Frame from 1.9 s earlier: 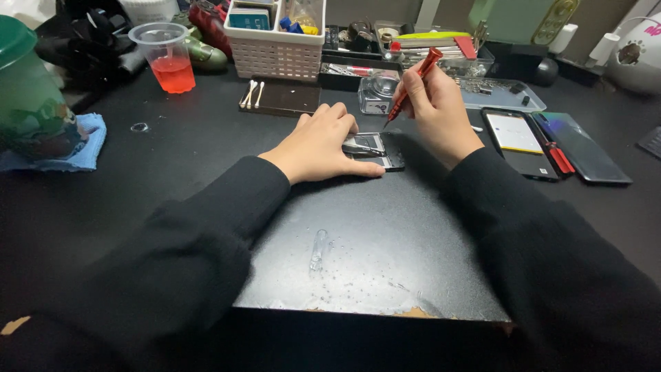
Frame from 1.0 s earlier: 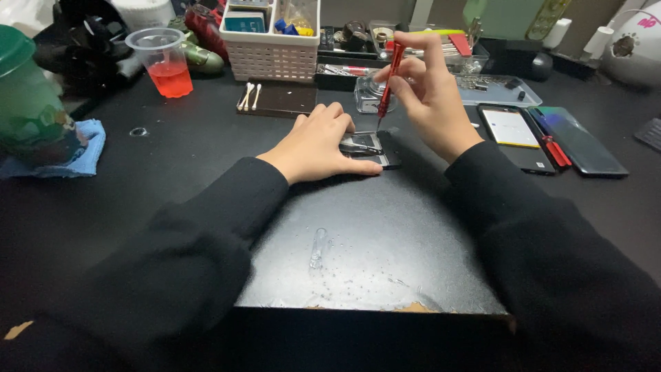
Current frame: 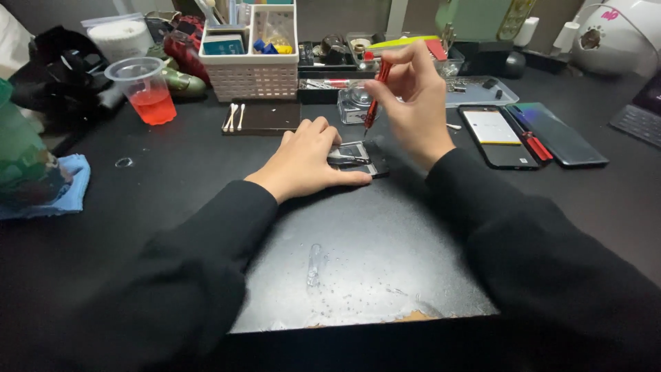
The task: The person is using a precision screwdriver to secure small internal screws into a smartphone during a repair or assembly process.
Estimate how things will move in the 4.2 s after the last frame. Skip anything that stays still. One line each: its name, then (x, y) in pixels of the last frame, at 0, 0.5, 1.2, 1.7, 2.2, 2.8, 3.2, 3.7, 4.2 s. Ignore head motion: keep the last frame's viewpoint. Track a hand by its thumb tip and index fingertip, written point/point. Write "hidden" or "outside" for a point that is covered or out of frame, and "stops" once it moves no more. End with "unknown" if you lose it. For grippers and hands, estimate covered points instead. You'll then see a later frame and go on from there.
red precision screwdriver: (376, 97) (368, 97) (374, 95) (379, 93) (379, 94) (375, 97) (373, 98) (372, 97) (422, 71)
right hand: (364, 82)/(387, 67) (351, 86)/(371, 70) (361, 92)/(376, 60) (360, 88)/(387, 63) (375, 89)/(391, 66) (364, 89)/(388, 74) (362, 87)/(378, 69) (365, 88)/(385, 70) (435, 55)/(462, 56)

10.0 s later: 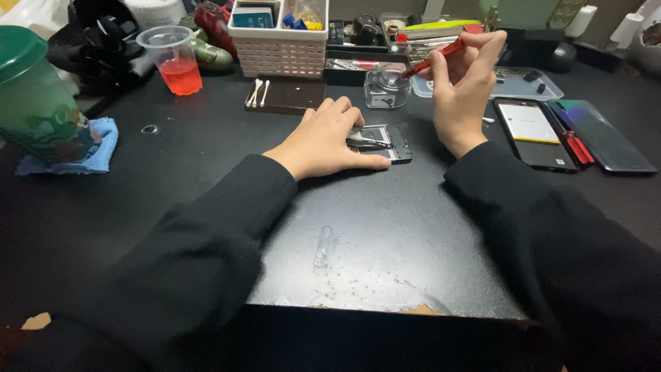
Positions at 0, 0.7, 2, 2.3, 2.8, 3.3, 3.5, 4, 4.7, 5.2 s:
red precision screwdriver: (430, 62) (468, 0) (397, 64) (394, 67) (427, 70) (446, 128) (446, 128) (449, 129) (429, 150) (434, 159)
right hand: (434, 51)/(460, 46) (459, 4)/outside (390, 82)/(392, 74) (390, 81)/(395, 74) (403, 103)/(414, 95) (421, 144)/(418, 141) (418, 147)/(417, 144) (415, 148)/(411, 139) (402, 162)/(399, 158) (407, 162)/(401, 156)

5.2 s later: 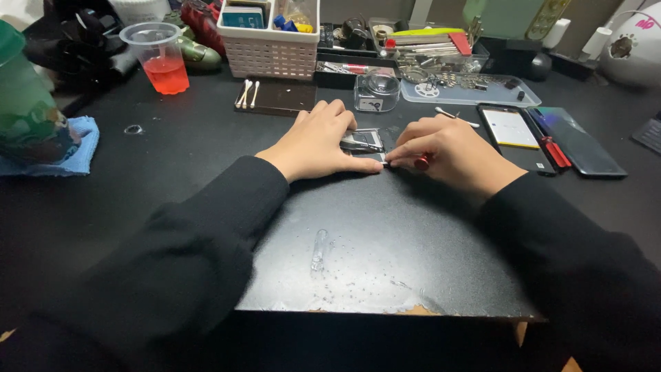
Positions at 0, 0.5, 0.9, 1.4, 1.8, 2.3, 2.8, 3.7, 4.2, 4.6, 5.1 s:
red precision screwdriver: (424, 161) (442, 145) (464, 104) (435, 114) (434, 114) (433, 118) (434, 117) (428, 113) (416, 112) stops
right hand: (398, 164)/(392, 158) (405, 155)/(399, 148) (481, 68)/(451, 71) (449, 79)/(446, 97) (446, 81)/(445, 99) (443, 84)/(440, 101) (445, 83)/(441, 99) (416, 101)/(447, 78) (407, 103)/(429, 76) (396, 112)/(419, 63) (395, 120)/(420, 59)

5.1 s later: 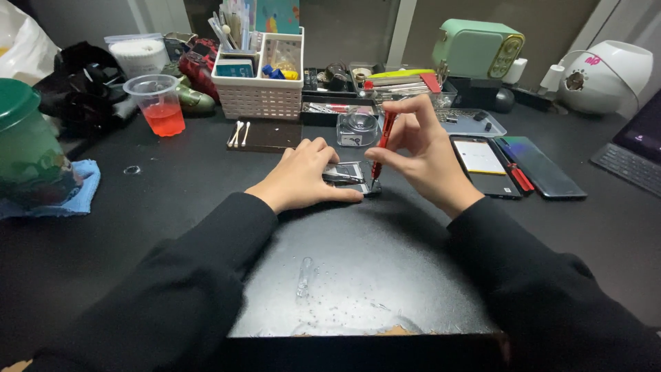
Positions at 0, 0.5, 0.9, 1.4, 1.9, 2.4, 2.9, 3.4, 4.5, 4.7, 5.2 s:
red precision screwdriver: (382, 146) (383, 147) (383, 149) (388, 151) (387, 151) (382, 149) (382, 150) (383, 152) (380, 154) (402, 122) (366, 104)
right hand: (367, 155)/(384, 105) (376, 155)/(384, 106) (380, 154)/(388, 108) (380, 148)/(402, 118) (376, 154)/(400, 120) (385, 152)/(395, 122) (386, 151)/(396, 122) (376, 156)/(397, 125) (365, 156)/(389, 124) (395, 120)/(418, 78) (358, 127)/(366, 123)

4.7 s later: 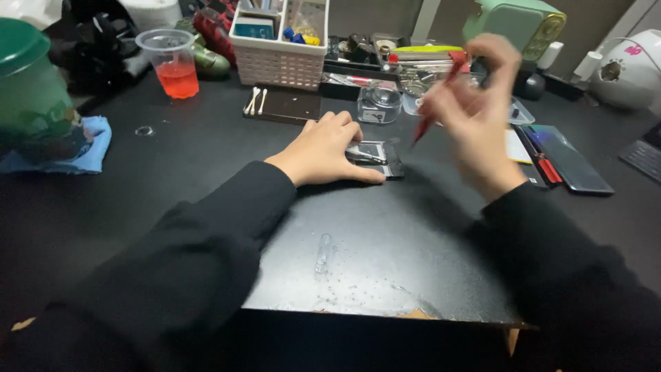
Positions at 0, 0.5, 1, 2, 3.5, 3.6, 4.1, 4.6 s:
red precision screwdriver: (439, 98) (391, 79) (376, 87) (416, 117) (411, 146) stops
right hand: (430, 96)/(465, 50) (380, 104)/(389, 101) (377, 101)/(386, 98) (388, 139)/(388, 135) (383, 173)/(382, 164) (384, 175)/(384, 165) (386, 172)/(382, 158) (385, 169)/(384, 159)

